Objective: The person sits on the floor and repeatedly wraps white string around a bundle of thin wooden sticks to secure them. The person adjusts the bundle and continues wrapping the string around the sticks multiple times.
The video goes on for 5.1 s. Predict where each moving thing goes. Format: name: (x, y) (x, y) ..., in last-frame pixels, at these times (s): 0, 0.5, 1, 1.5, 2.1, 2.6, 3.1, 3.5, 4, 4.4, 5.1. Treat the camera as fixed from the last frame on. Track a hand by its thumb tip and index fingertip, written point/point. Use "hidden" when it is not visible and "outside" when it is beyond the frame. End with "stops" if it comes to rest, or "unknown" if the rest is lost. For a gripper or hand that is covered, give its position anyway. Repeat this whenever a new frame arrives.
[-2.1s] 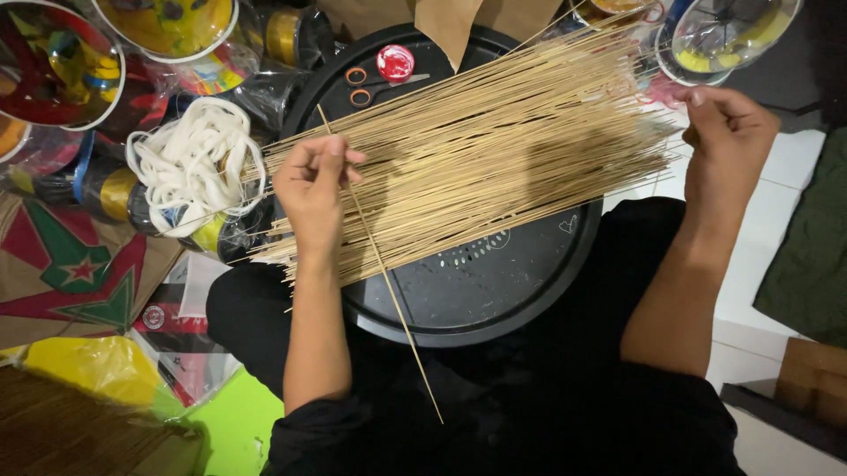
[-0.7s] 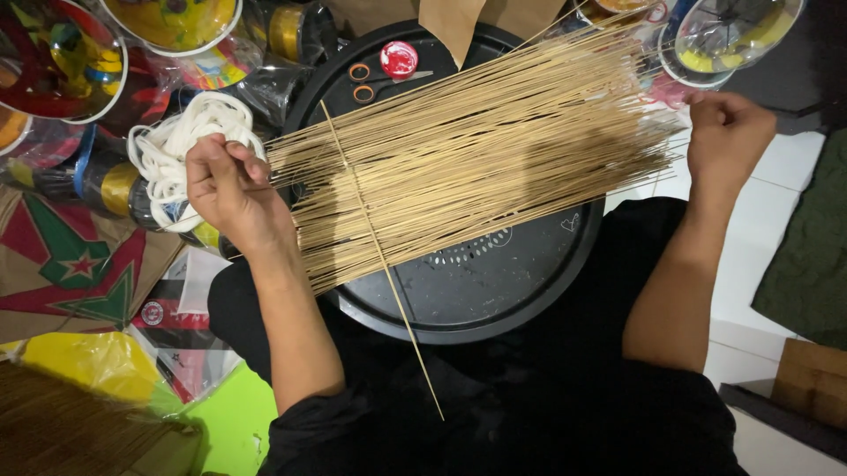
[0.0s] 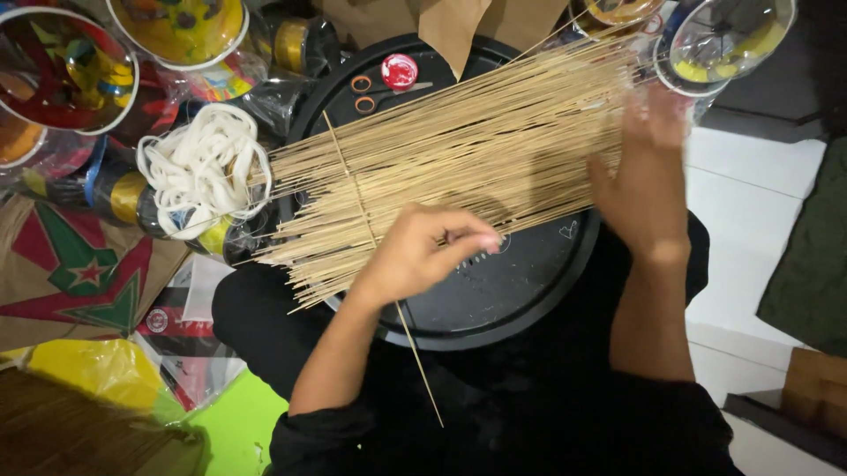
cross-shaped bamboo kite frame: (385, 268) (385, 268) (385, 268) (385, 268) (385, 268) (385, 268) (385, 268) (385, 268) (392, 263) (401, 263) (389, 247)
left hand: (487, 241)/(494, 241) (421, 210)/(428, 211) (355, 178)/(349, 147) (333, 191)/(331, 185) (345, 183)/(342, 171) (321, 177)/(318, 167) (318, 174)/(316, 172) (325, 175)/(323, 173) (385, 207)/(364, 192) (386, 209)/(371, 193) (382, 200)/(367, 183)
right hand: (589, 161)/(622, 98) (512, 239)/(496, 242) (762, 96)/outside (633, 134)/(642, 136) (484, 106)/(470, 58) (429, 142)/(422, 132) (378, 170)/(364, 162) (371, 157)/(368, 154) (432, 92)/(428, 82) (564, 54)/(559, 49) (796, 25)/(775, 29)

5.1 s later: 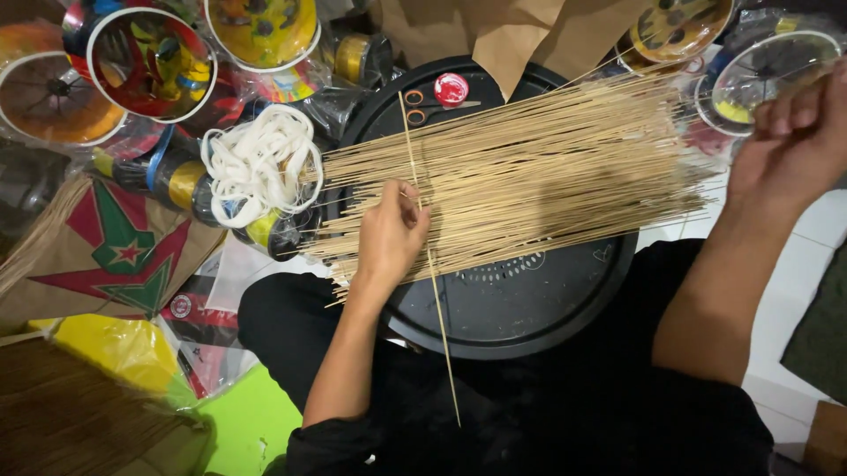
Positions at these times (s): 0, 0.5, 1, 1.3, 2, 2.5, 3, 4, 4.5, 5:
cross-shaped bamboo kite frame: (431, 259) (435, 239) (427, 229) (396, 222) (293, 207) (304, 186) (293, 232) (218, 249) (226, 244) (234, 239)
left hand: (424, 214)/(412, 196) (432, 201)/(419, 193) (423, 193)/(407, 189) (381, 181)/(372, 181) (245, 175)/(239, 185) (298, 192)/(272, 200) (453, 249)/(445, 254) (377, 211)/(376, 202) (381, 209)/(378, 198) (394, 218)/(393, 209)
right hand: (845, 80)/(823, 83) (699, 106)/(773, 56) (431, 179)/(418, 159) (432, 203)/(425, 202) (432, 276)/(421, 273) (454, 252)/(453, 258) (472, 248)/(474, 252) (742, 109)/(750, 99) outside outside

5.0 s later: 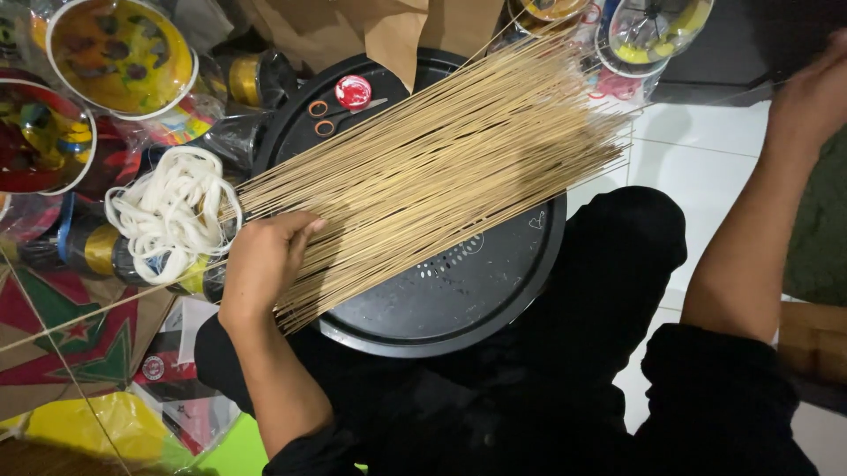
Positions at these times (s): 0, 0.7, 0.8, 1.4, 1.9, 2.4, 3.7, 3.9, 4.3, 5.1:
cross-shaped bamboo kite frame: (139, 296) (157, 288) (158, 286) (171, 277) (167, 289) (195, 280) (254, 274) (256, 272) stops
left hand: (316, 230)/(314, 220) (344, 230)/(338, 230) (345, 230)/(339, 229) (341, 229)/(354, 233) (333, 235)/(343, 240) (336, 238)/(347, 243) (304, 245)/(309, 256) (295, 248)/(302, 261) (300, 238)/(270, 230) (392, 228)/(399, 229)
right hand: (830, 43)/(824, 39) (708, 62)/(712, 72) (698, 52)/(714, 64) (400, 237)/(384, 212) (416, 213)/(407, 212) (400, 223)/(392, 214) (412, 222)/(403, 218) stops

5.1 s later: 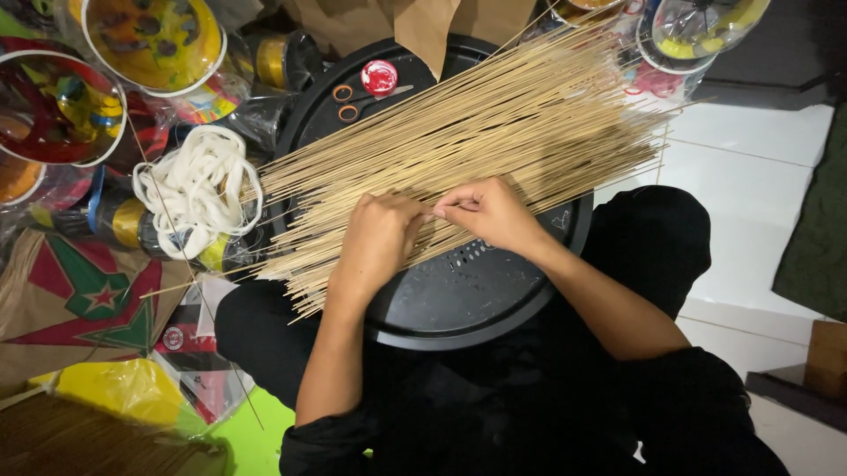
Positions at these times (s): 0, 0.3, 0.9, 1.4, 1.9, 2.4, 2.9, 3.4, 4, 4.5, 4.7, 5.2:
left hand: (423, 220)/(430, 222) (416, 221)/(422, 223) (424, 225)/(428, 198) (429, 215)/(434, 218) (423, 216)/(430, 222) (429, 217)/(438, 216) (425, 219)/(431, 219) (434, 228)/(444, 202) (433, 214)/(434, 221) stops

